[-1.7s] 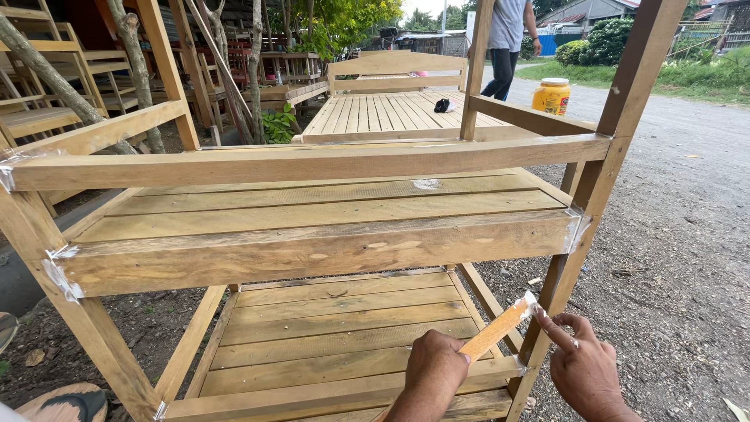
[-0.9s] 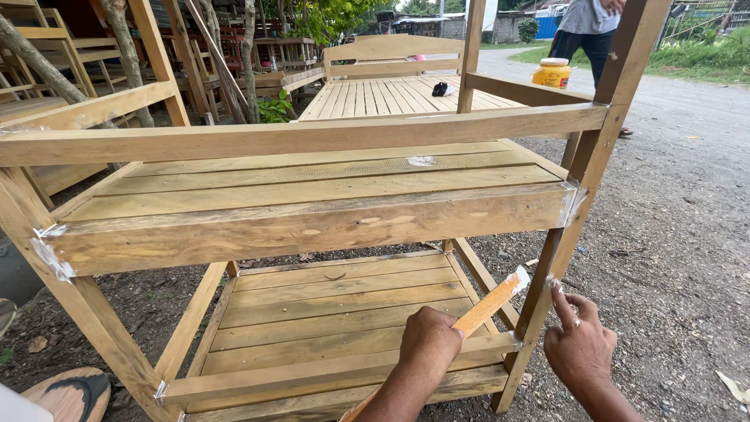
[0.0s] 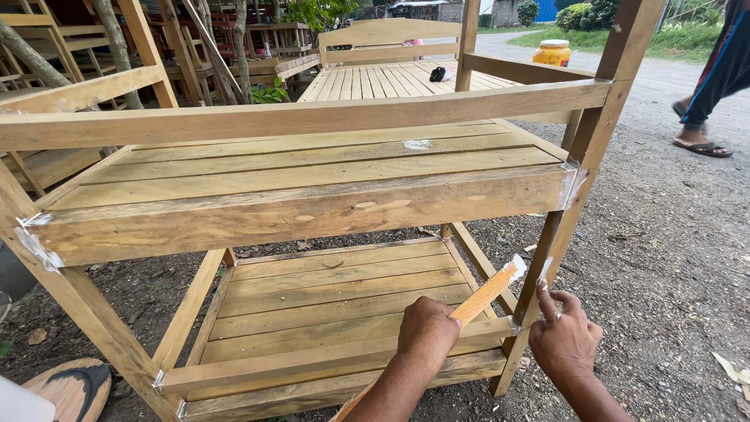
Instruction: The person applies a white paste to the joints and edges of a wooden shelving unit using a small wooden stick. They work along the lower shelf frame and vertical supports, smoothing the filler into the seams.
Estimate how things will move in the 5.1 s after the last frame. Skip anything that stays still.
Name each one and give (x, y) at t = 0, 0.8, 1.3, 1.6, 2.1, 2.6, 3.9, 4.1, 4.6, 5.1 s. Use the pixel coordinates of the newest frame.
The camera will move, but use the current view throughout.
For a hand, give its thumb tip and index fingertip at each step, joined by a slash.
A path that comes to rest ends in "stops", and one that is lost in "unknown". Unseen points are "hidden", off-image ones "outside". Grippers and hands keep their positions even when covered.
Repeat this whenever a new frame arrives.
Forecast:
thin wooden stick with white paste on its tip: (478, 301) (476, 300) (474, 309) (472, 315) (464, 331) (449, 336) (351, 417) (350, 421) outside (356, 419)
left hand: (460, 323)/(457, 323) (459, 322)/(454, 324) (458, 330)/(454, 332) (457, 333)/(453, 330) (454, 344)/(451, 340) (441, 349)/(437, 348) (431, 363)/(431, 360) (433, 361)/(435, 361) (433, 362)/(432, 363) (434, 356)/(437, 356)
right hand: (546, 324)/(539, 284) (549, 314)/(541, 273) (547, 344)/(535, 313) (538, 371)/(528, 342) (526, 379)/(505, 350) (520, 368)/(500, 344) (516, 351)/(496, 320) (514, 352)/(494, 324) (518, 353)/(501, 344) (522, 371)/(500, 342)

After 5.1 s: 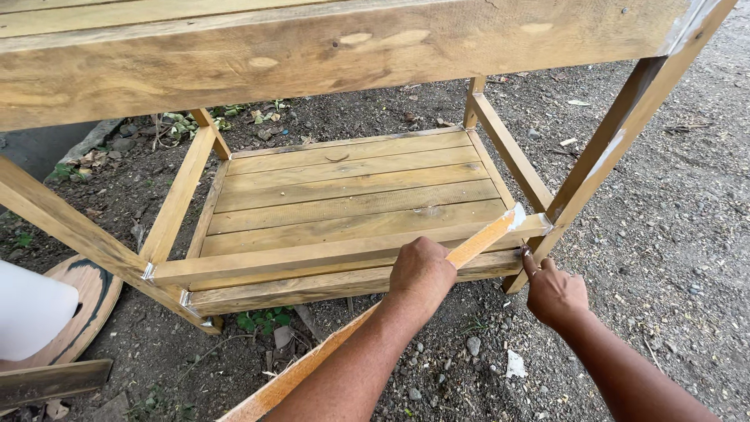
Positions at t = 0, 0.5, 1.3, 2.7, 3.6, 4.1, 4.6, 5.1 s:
thin wooden stick with white paste on its tip: (354, 327) (353, 325) (355, 334) (358, 333) (355, 341) (347, 340) (347, 345) (341, 347)
left hand: (447, 264)/(450, 265) (442, 264)/(444, 265) (450, 270)/(449, 272) (448, 272)/(450, 272) (449, 279)/(454, 275) (444, 290)/(447, 278) (444, 292)/(446, 290) (441, 290)/(442, 289)
right hand: (546, 280)/(524, 249) (539, 285)/(513, 255) (545, 292)/(527, 255) (542, 280)/(525, 247) (542, 307)/(521, 260) (527, 284)/(521, 259) (527, 282)/(513, 250) (525, 289)/(508, 259)

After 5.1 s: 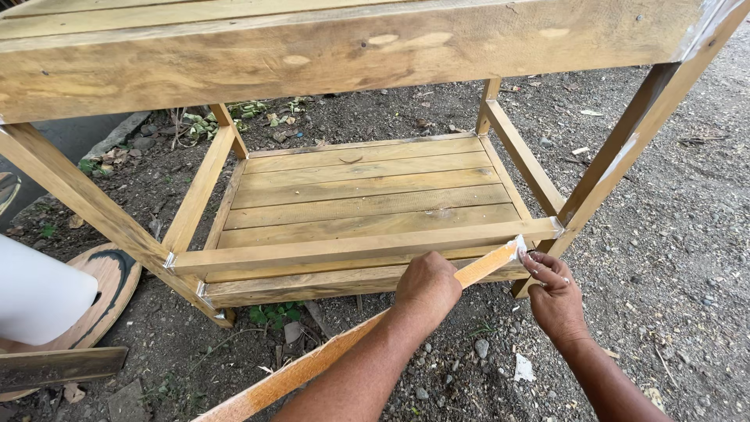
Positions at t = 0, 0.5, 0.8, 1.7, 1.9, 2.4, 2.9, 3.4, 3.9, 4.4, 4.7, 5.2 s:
left hand: (453, 285)/(454, 284) (457, 281)/(455, 283) (458, 283)/(461, 283) (458, 286)/(460, 287) (459, 288)/(460, 288) (454, 286)/(457, 288) (449, 289)/(449, 290) (438, 296)/(442, 295) (443, 294)/(443, 294) (445, 294)/(443, 296) (441, 292)/(440, 295) (444, 295)/(447, 291)
right hand: (536, 288)/(519, 259) (538, 296)/(537, 276) (537, 297)/(541, 280) (515, 286)/(530, 258) (512, 291)/(534, 257) (506, 283)/(529, 263) (506, 273)/(524, 253) (506, 270)/(519, 253) (520, 288)/(533, 248) (526, 285)/(533, 265) (526, 300)/(527, 259) (521, 297)/(518, 275)

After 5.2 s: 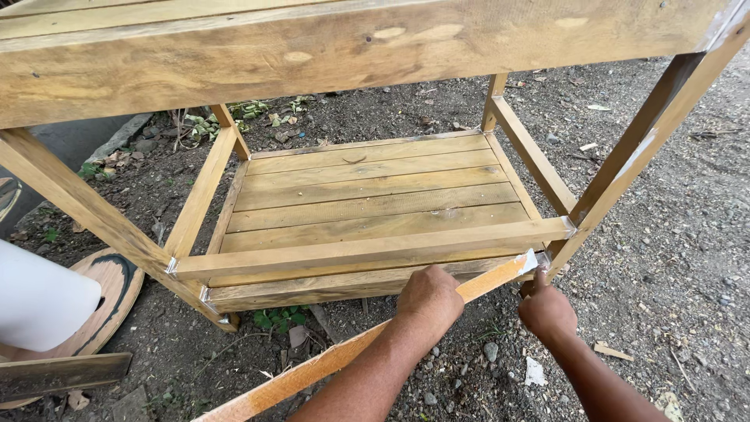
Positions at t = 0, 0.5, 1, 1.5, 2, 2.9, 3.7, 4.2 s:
thin wooden stick with white paste on its tip: (356, 347) (370, 328) (345, 302) (361, 297) (352, 296) (351, 292) (367, 296) (382, 293)
left hand: (455, 299)/(458, 295) (462, 287)/(465, 280) (448, 283)/(450, 263) (455, 276)/(460, 258) (455, 275)/(458, 256) (455, 273)/(459, 259) (471, 279)/(476, 266) (476, 274)/(483, 259)
right hand: (534, 299)/(529, 277) (544, 271)/(538, 250) (542, 268)/(539, 240) (563, 274)/(550, 228) (557, 268)/(545, 242) (568, 268)/(559, 236) (546, 295)/(542, 283) (541, 304)/(542, 274)

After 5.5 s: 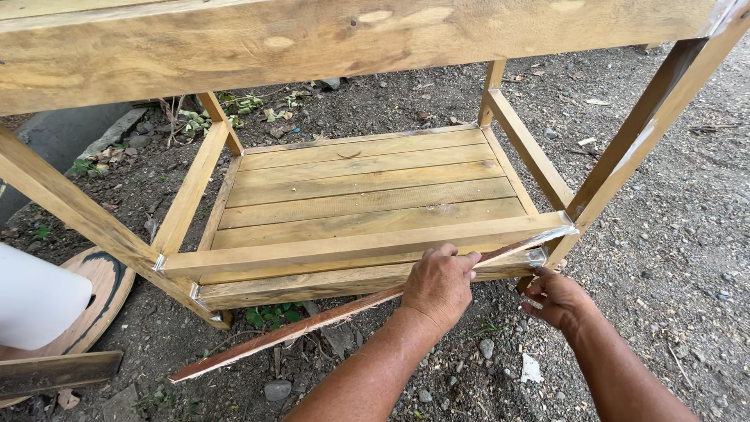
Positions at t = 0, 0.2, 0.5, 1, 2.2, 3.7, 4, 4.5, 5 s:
thin wooden stick with white paste on its tip: (375, 299) (375, 298) (374, 296) (374, 295) (371, 298) (361, 304) (358, 304) (355, 307) (351, 313)
left hand: (473, 275)/(477, 258) (472, 271)/(476, 258) (467, 271)/(471, 256) (470, 271)/(473, 256) (466, 274)/(468, 258) (455, 277)/(457, 261) (453, 276)/(454, 261) (452, 279)/(452, 263) (450, 281)/(452, 266)
right hand: (528, 282)/(524, 265) (546, 275)/(539, 270) (529, 292)/(524, 278) (533, 285)/(530, 275) (505, 301)/(539, 262) (503, 276)/(535, 254) (503, 283)/(540, 259) (504, 285)/(540, 257) (519, 294)/(523, 254)

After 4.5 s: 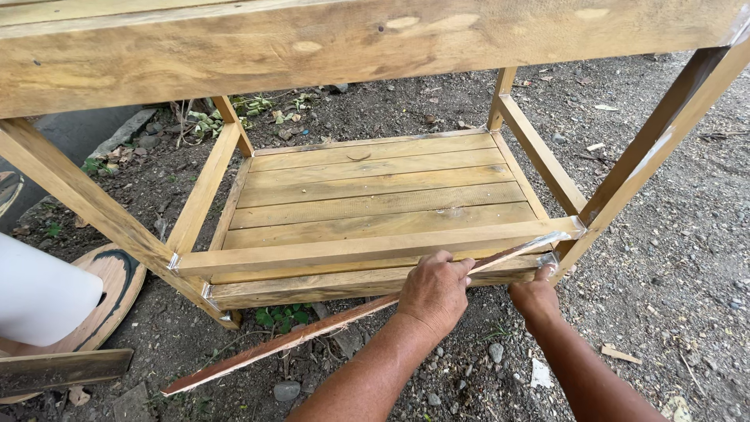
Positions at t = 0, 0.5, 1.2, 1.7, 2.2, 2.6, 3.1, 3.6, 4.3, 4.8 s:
thin wooden stick with white paste on its tip: (371, 307) (367, 313) (377, 303) (383, 300) (386, 300) (378, 304) (375, 303) (361, 322) (342, 324) (330, 326)
left hand: (469, 281)/(469, 265) (467, 283)/(468, 268) (472, 277)/(474, 263) (476, 274)/(479, 260) (478, 277)/(480, 263) (470, 278)/(472, 264) (471, 278)/(473, 264) (469, 287)/(467, 293) (458, 295)/(458, 299) (457, 293)/(454, 296)
right hand: (517, 288)/(553, 261) (533, 298)/(537, 258) (543, 310)/(559, 259) (525, 306)/(559, 259) (525, 316)/(544, 273) (518, 309)/(546, 270) (523, 289)/(526, 275) (552, 284)/(563, 246) (562, 292)/(545, 264) (556, 289)/(536, 264)

